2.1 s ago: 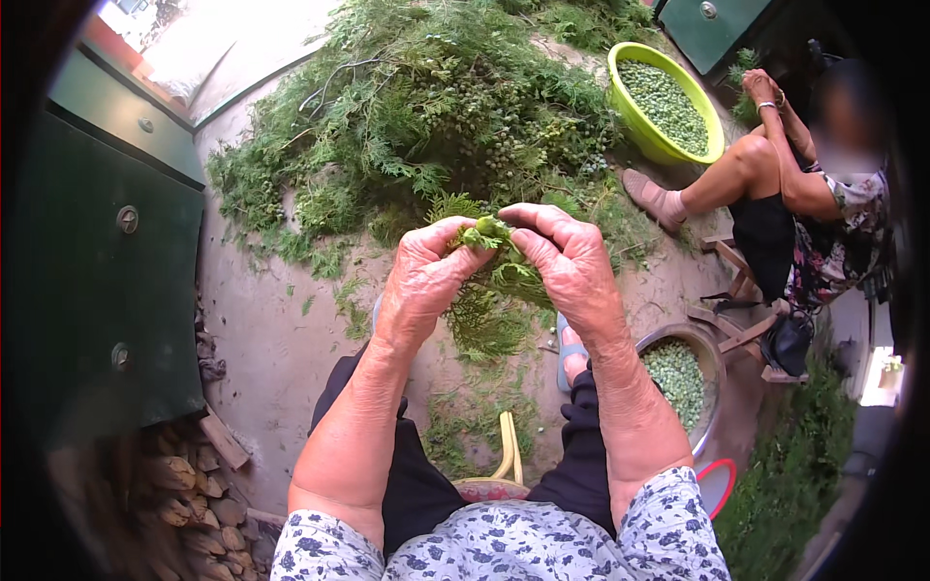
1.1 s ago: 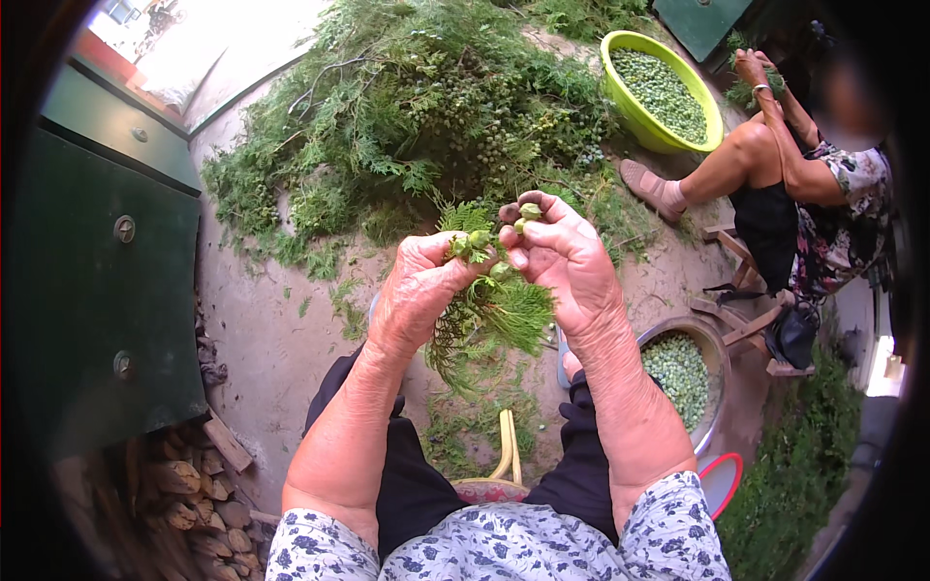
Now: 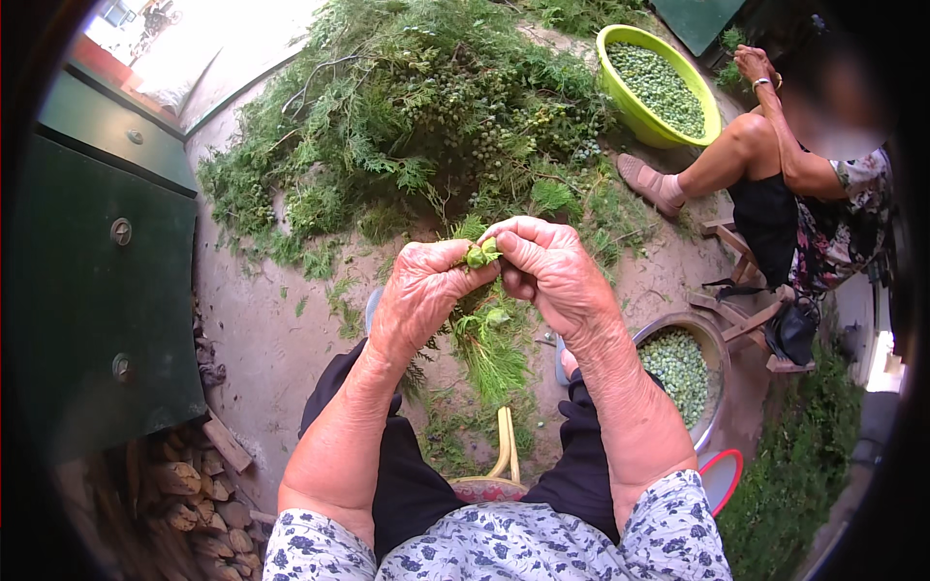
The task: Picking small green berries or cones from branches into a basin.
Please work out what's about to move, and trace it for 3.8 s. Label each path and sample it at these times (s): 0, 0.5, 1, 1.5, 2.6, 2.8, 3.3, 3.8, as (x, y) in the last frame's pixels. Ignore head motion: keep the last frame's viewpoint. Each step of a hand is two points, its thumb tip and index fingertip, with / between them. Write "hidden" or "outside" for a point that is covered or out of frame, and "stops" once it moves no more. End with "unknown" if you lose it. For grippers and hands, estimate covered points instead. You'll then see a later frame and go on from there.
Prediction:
cypress sprig with green cones: (485, 302) (481, 297) (482, 304) (472, 285) (480, 285) (481, 264) (369, 257) (364, 248)
left hand: (497, 268)/(490, 271) (491, 258)/(492, 261) (500, 267)/(489, 267) (460, 227)/(462, 243) (493, 264)/(492, 256) (479, 231)/(481, 226) (339, 201)/(359, 195) (333, 204)/(343, 202)
right hand: (502, 234)/(490, 244) (510, 235)/(499, 218) (500, 227)/(493, 238) (532, 205)/(520, 206) (503, 244)/(490, 239) (539, 209)/(524, 202) (684, 324)/(683, 305) (701, 333)/(700, 317)

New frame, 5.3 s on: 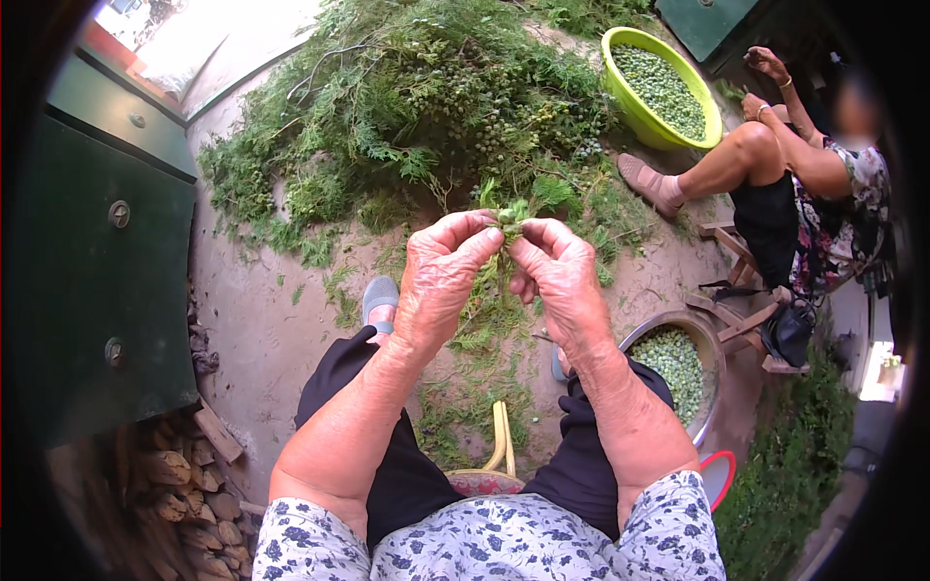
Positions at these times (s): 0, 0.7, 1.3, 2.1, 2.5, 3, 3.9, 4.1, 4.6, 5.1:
cypress sprig with green cones: (503, 240) (504, 260) (450, 257) (449, 271) (448, 254) (464, 235) (500, 261) (502, 260) (511, 192) hidden
left hand: (497, 232)/(498, 219) (509, 244)/(510, 246) (387, 176)/(386, 198) (361, 183)/(378, 180) (343, 183)/(355, 178) (337, 165)/(392, 160) (448, 245)/(449, 259) (451, 240)/(451, 257) (478, 232)/(491, 236) (406, 209)/(418, 207)
right hand: (515, 238)/(511, 234) (520, 259)/(515, 228) (685, 280)/(679, 261) (532, 255)/(525, 227) (526, 282)/(530, 247) (532, 240)/(533, 228) (691, 332)/(691, 318) (691, 353)/(694, 336) (513, 242)/(492, 243) (527, 315)/(523, 316)

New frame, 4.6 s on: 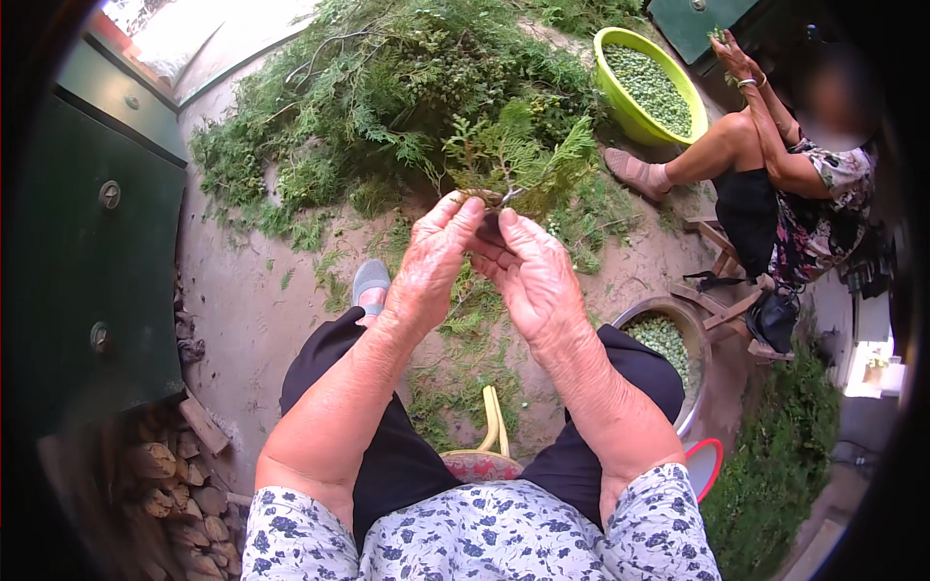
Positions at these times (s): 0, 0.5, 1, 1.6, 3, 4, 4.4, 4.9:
leafy cypress frond: hidden (468, 276) (468, 276) (468, 276) (449, 159) hidden hidden hidden
forked cypress twig with a few cones: hidden hidden (432, 373) (432, 373) (432, 373) (442, 375) (450, 371) (450, 176)
left hand: (481, 201)/(491, 208) (410, 181)/(420, 181) (388, 166)/(401, 167) (411, 174)/(427, 174) (338, 153)/(348, 150) (311, 150)/(324, 151) (355, 152)/(369, 151) (434, 191)/(435, 187)
right hand: (512, 213)/(491, 216) (517, 296)/(514, 297) (536, 265)/(542, 258) (506, 322)/(515, 299) (497, 181)/(503, 186) (469, 394)/(460, 385) (459, 377)/(459, 356) (484, 240)/(486, 194)

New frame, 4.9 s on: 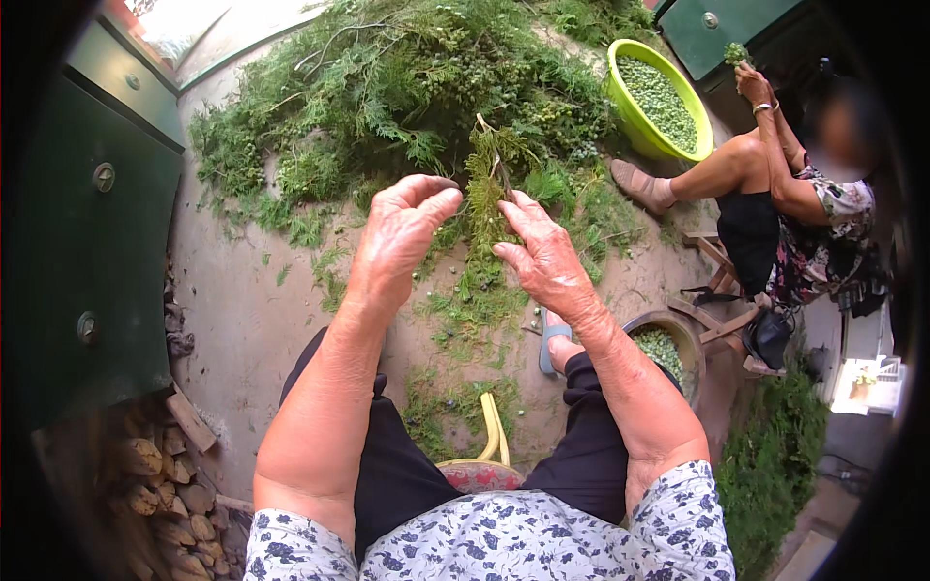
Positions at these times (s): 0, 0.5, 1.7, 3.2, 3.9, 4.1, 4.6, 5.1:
forked cypress twig with a few cones: (488, 182) (483, 163) (483, 138) (532, 145) (469, 127) (502, 128) (482, 146) (466, 147)
left hand: (461, 194)/(460, 189) (470, 177)/(473, 175) (485, 176)/(473, 164) (497, 195)/(494, 183) (420, 148)/(427, 135) (442, 147)/(445, 131) (456, 164)/(438, 156) (449, 156)/(430, 146)
right hand: (503, 247)/(507, 200) (545, 191)/(542, 164) (496, 205)/(497, 183) (585, 172)/(577, 168) (547, 197)/(536, 199) (551, 174)/(538, 181) (519, 193)/(522, 190) (547, 181)/(535, 182)

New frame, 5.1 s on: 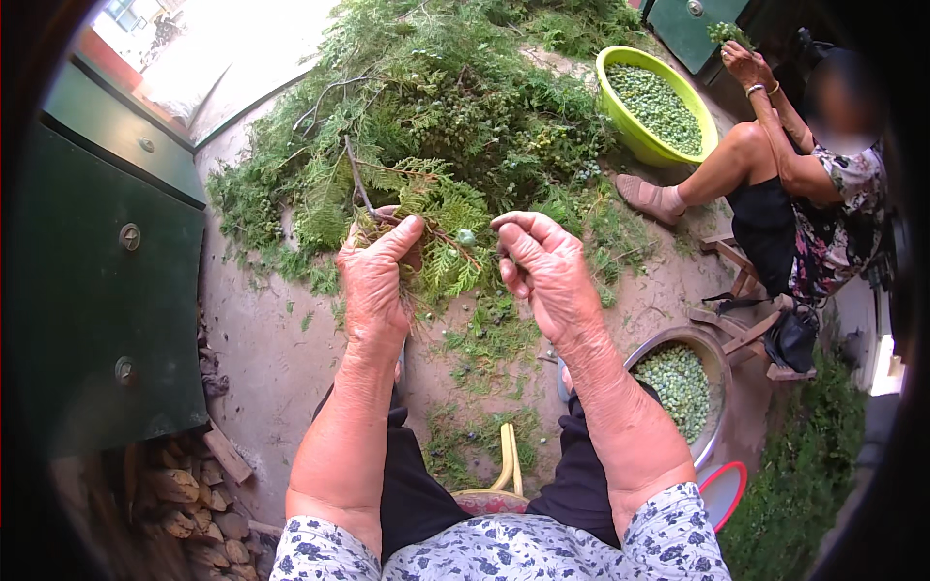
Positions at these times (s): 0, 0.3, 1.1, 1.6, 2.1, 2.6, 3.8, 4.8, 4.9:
forked cypress twig with a few cones: (411, 215) (418, 217) (427, 214) (434, 223) (404, 246) (421, 334) hidden hidden hidden
left hand: (414, 217)/(398, 208) (427, 221)/(409, 213) (425, 216)/(418, 205) (440, 226)/(423, 216) (389, 243)/(373, 235) (372, 330)/(409, 308) (131, 161)/(168, 122) (393, 236)/(399, 230) (399, 226)/(405, 222)
right hand: (508, 228)/(501, 229) (487, 236)/(491, 236) (497, 245)/(483, 223) (498, 246)/(488, 238) (571, 318)/(564, 304) (719, 399)/(721, 391) (688, 403)/(691, 398) (464, 422)/(466, 415) (476, 405)/(475, 398)

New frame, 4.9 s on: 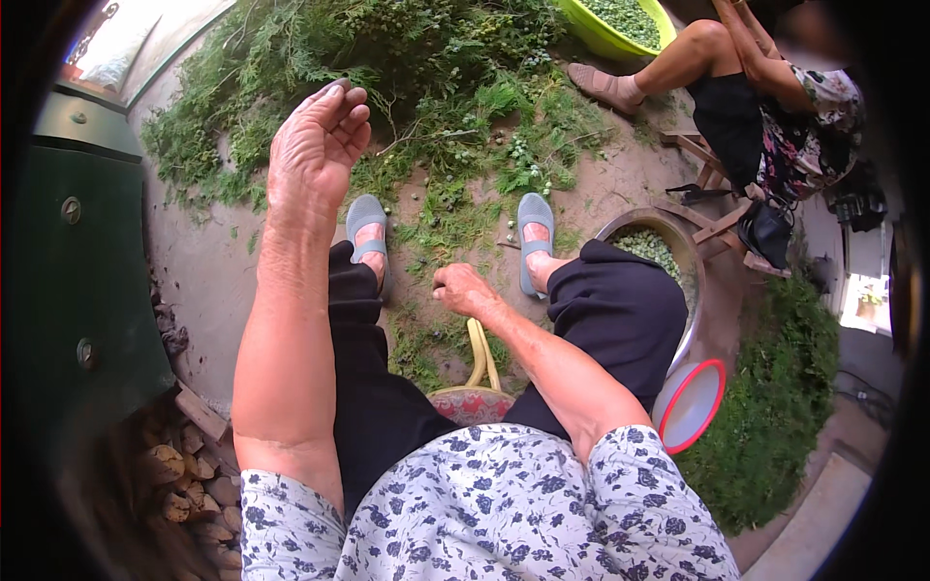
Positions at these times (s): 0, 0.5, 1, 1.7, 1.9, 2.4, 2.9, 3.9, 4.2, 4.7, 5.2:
cypress branch with pale blue-green cones: (535, 160) (535, 160) (532, 161) (452, 131) (442, 115) (410, 67) (410, 78) (442, 74) (439, 78) (381, 76) (439, 68)
left hand: (333, 90)/(340, 86) (336, 80)/(351, 74) (397, 77)/(407, 75) (437, 100)/(417, 141) (429, 111)/(406, 114) (438, 103)/(439, 76) (417, 84)/(395, 65) (447, 85)/(416, 70) (456, 85)/(427, 73) (396, 70)/(382, 70) (460, 85)/(447, 66)
right hand: (439, 296)/(437, 290) (549, 184)/(551, 183) (547, 172)/(552, 182) (488, 117)/(488, 117) (498, 121)/(484, 107) (500, 94)/(496, 69) (521, 81)/(502, 30) (535, 50)/(538, 41) (552, 47)/(551, 48) (614, 51)/(596, 52) (504, 88)/(495, 75)

